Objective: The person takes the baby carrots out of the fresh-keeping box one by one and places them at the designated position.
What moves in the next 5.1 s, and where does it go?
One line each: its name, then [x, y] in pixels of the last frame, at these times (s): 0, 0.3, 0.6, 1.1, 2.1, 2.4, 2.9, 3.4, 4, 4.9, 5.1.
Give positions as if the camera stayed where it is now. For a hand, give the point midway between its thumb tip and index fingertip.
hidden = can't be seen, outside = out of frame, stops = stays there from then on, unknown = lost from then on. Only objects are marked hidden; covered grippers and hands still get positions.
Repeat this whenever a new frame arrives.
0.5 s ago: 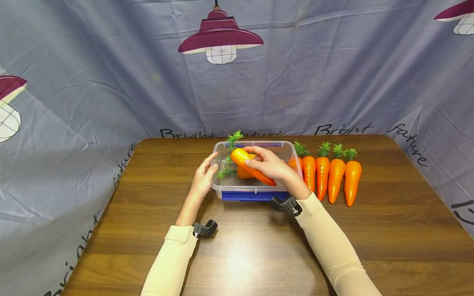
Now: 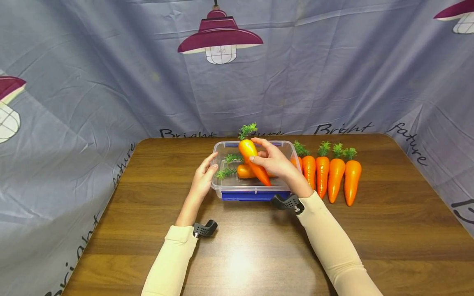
orange toy carrot with green top: [254, 160] [267, 154] [302, 155] [354, 165] [367, 181] stops
right hand: [255, 148] [274, 140] [310, 139] [362, 151] [380, 168] [383, 169] [381, 169] [386, 168] [382, 169] [347, 144] [307, 143]

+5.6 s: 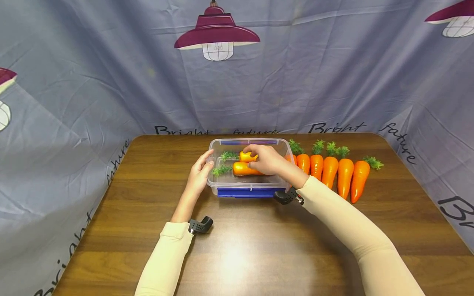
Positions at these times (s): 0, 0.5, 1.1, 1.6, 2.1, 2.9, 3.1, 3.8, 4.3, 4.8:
orange toy carrot with green top: [250, 169] [251, 171] [251, 174] [257, 160] [297, 148] [342, 217] [342, 219] [339, 215] [340, 219] [340, 219]
right hand: [250, 159] [244, 169] [243, 173] [249, 152] [296, 129] [345, 197] [346, 199] [346, 198] [349, 198] [352, 197]

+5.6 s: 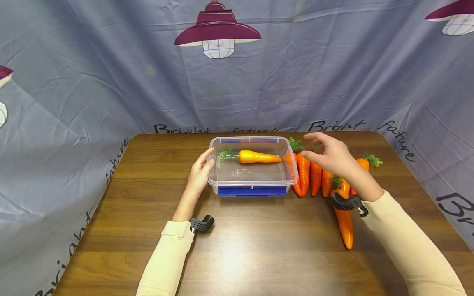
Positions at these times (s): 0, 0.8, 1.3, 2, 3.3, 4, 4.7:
orange toy carrot with green top: [258, 157] [256, 156] [256, 162] [254, 169] [353, 178] [363, 220] [363, 225]
right hand: [308, 146] [248, 156] [250, 159] [247, 164] [353, 158] [366, 201] [374, 200]

